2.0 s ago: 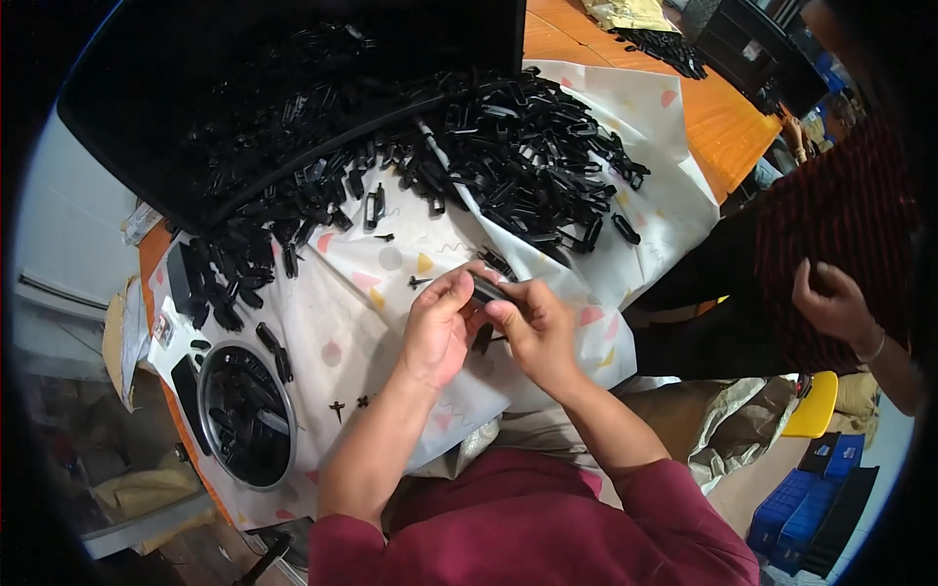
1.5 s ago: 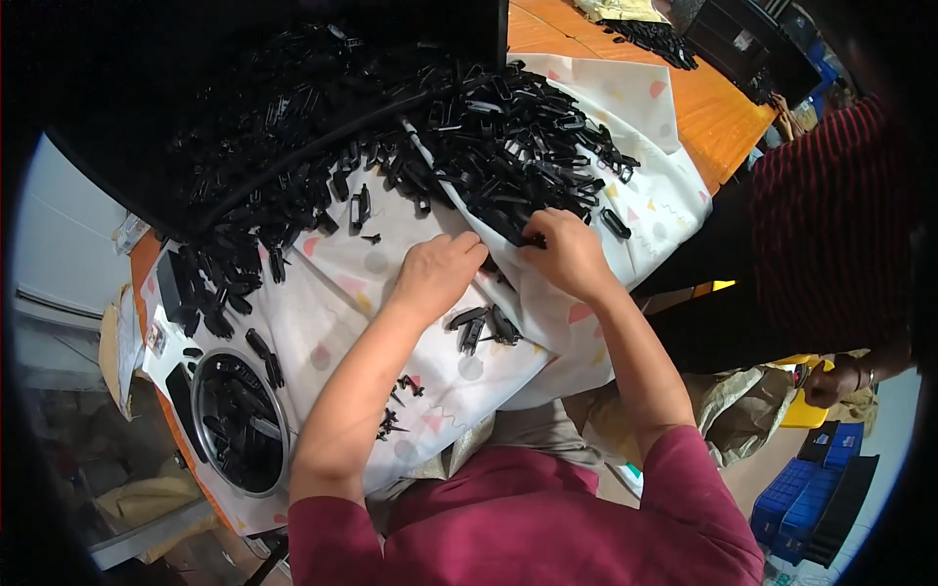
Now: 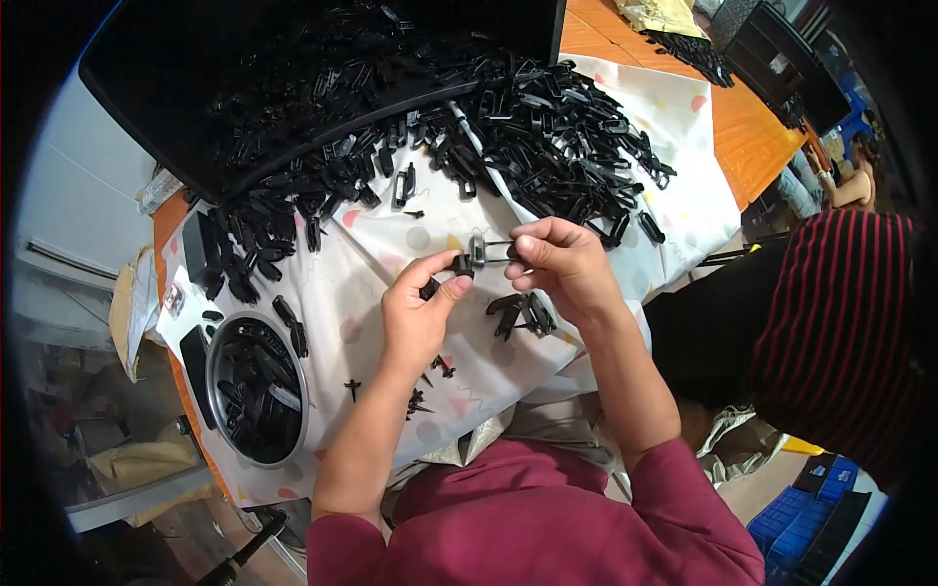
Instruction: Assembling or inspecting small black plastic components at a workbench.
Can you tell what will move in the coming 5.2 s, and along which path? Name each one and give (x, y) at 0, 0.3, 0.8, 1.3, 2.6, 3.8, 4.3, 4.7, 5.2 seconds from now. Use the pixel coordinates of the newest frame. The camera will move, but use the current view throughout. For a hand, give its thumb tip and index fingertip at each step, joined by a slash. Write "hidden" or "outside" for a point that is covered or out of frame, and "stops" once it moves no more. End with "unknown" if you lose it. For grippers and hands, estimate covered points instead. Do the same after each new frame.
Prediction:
black plastic clip body: (462, 265) (465, 268) (471, 288) (435, 283) hidden hidden hidden hidden hidden
black plastic loop piece: (497, 252) (497, 272) (493, 289) hidden hidden hidden hidden hidden hidden
black plastic clip: (429, 289) (428, 292) (428, 312) (417, 329) (442, 299) (392, 369) hidden hidden hidden
left hand: (464, 278)/(450, 253) (466, 283)/(454, 255) (466, 299)/(459, 270) (400, 269)/(417, 259) (453, 315)/(436, 283) (358, 371)/(357, 344) (481, 308)/(477, 299) (508, 333)/(491, 326) (481, 330)/(471, 310)
right hand: (529, 232)/(521, 228) (510, 253)/(511, 259) (496, 274)/(499, 281) (452, 294)/(462, 287) (477, 311)/(468, 279) (464, 371)/(461, 347) (523, 331)/(514, 316) (531, 282)/(523, 264) (510, 339)/(486, 308)

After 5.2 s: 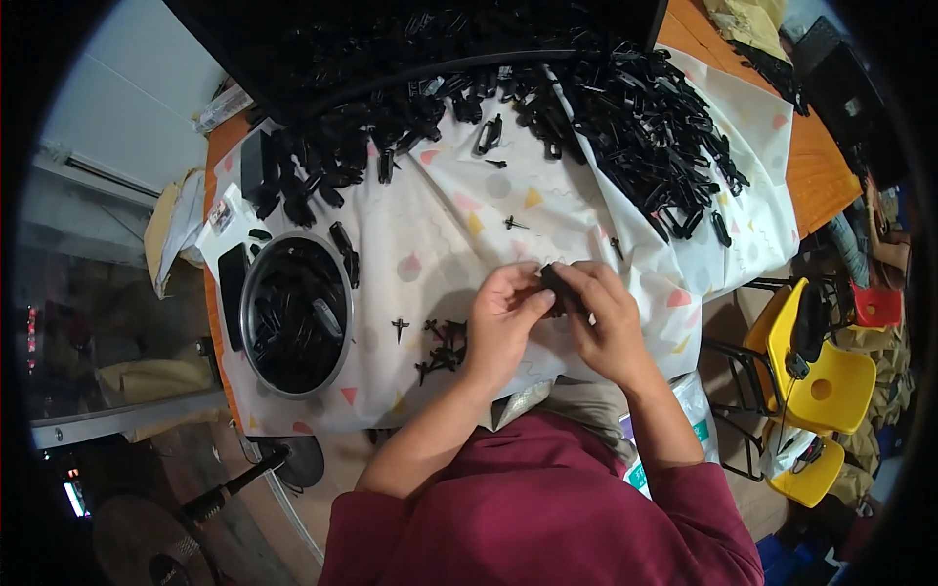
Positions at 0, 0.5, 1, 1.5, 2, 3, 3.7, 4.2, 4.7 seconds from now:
bunch of black plastic parts: hidden hidden hidden hidden hidden (403, 158) (423, 232) stops
heap of black plastic parts: (410, 32) (410, 32) (410, 32) (410, 32) (410, 32) (410, 32) (410, 32) (410, 32) (423, 64)
left hand: (548, 291)/(541, 269) (547, 302)/(542, 268) (537, 290)/(543, 261) (529, 216)/(532, 202) (464, 172)/(459, 166) (392, 147)/(386, 121) (292, 296)/(270, 261) (329, 12)/(299, 13) (372, 3)/(359, 2)
right hand: (576, 306)/(561, 268) (577, 304)/(580, 275) (557, 313)/(564, 278) (649, 181)/(654, 161) (623, 243)/(623, 220) (419, 158)/(419, 132) (484, 189)/(464, 163) outside outside

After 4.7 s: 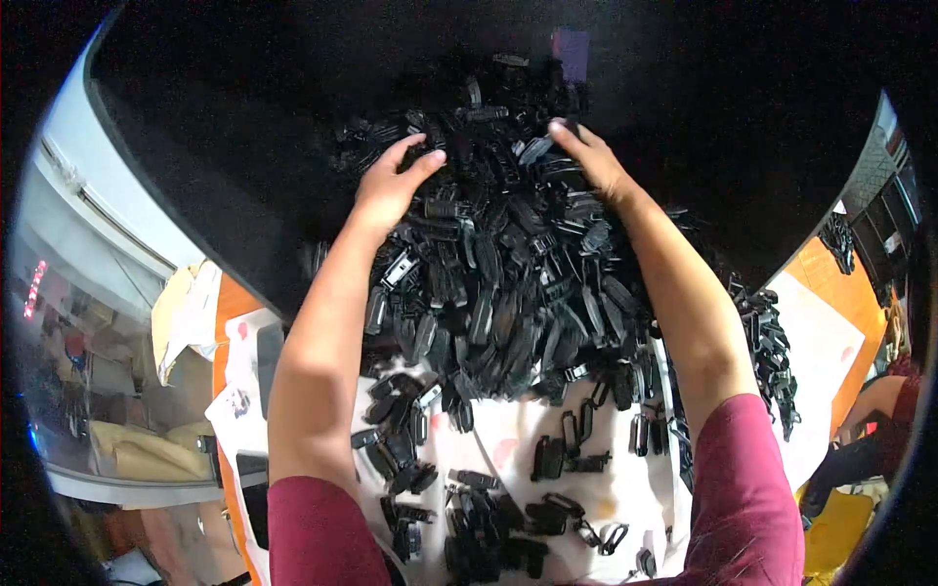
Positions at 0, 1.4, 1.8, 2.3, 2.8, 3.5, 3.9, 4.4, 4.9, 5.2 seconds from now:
heap of black plastic parts: (491, 256) (501, 392) stops
black plastic clip: hidden hidden hidden hidden hidden outside outside outside (592, 585) (612, 569)
left hand: (435, 155)/(415, 138) (713, 382)/(699, 326) (691, 475)/(696, 444) (628, 500)/(619, 493) (638, 527)/(634, 519) outside outside outside outside/(593, 570) (595, 573)/(605, 546)
right hand: (550, 124)/(546, 127) (734, 311)/(738, 291) (733, 415)/(737, 387) (746, 452)/(755, 426) (686, 547)/(702, 511) outside/(619, 579) outside outside outside/(610, 582) (610, 582)/(631, 563)

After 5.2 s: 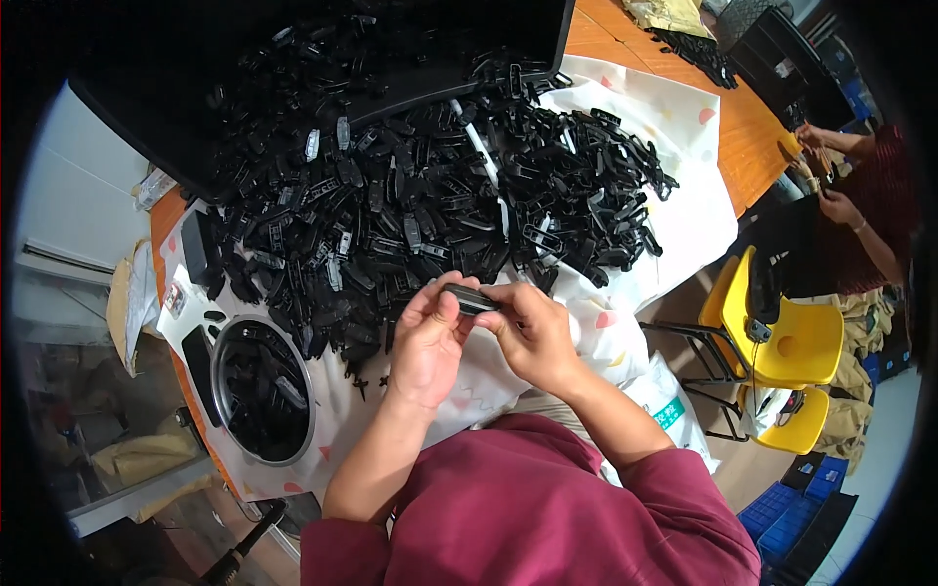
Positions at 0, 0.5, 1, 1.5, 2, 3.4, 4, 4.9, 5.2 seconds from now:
black plastic clip: hidden (444, 278) (455, 318) (460, 329) (464, 311) hidden hidden hidden hidden
black plastic clip: hidden hidden (413, 336) (417, 347) (443, 358) (461, 284) (473, 284) hidden hidden
left hand: (446, 296)/(454, 275) (460, 277)/(442, 272) (467, 334)/(450, 302) (462, 341)/(456, 307) (431, 303)/(458, 292) (462, 304)/(450, 264) (469, 306)/(462, 269) (410, 224)/(391, 224) (426, 238)/(410, 232)
right hand: (480, 320)/(491, 292) (534, 254)/(535, 216) (493, 332)/(486, 294) (504, 348)/(488, 317) (478, 327)/(487, 310) (511, 269)/(501, 261) (500, 286)/(502, 276) (481, 205)/(495, 193) (494, 211)/(504, 190)

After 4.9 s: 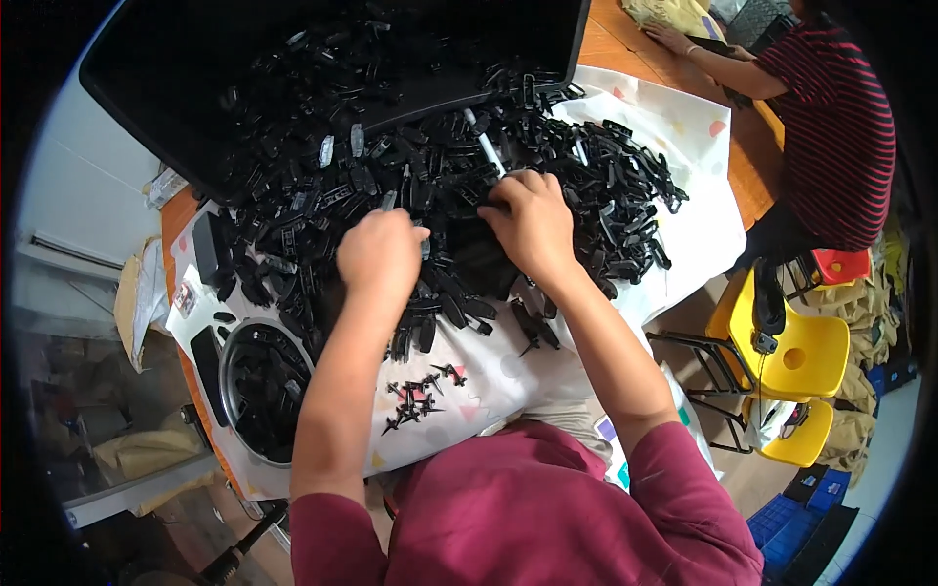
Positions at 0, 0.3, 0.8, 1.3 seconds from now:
black plastic clip: hidden (422, 239) (468, 256) (467, 275)
left hand: (420, 232)/(401, 231) (436, 246)/(420, 240) (458, 278)/(445, 243) (457, 285)/(450, 257)
right hand: (491, 214)/(505, 203) (503, 221)/(515, 200) (493, 268)/(493, 230) (494, 291)/(481, 261)

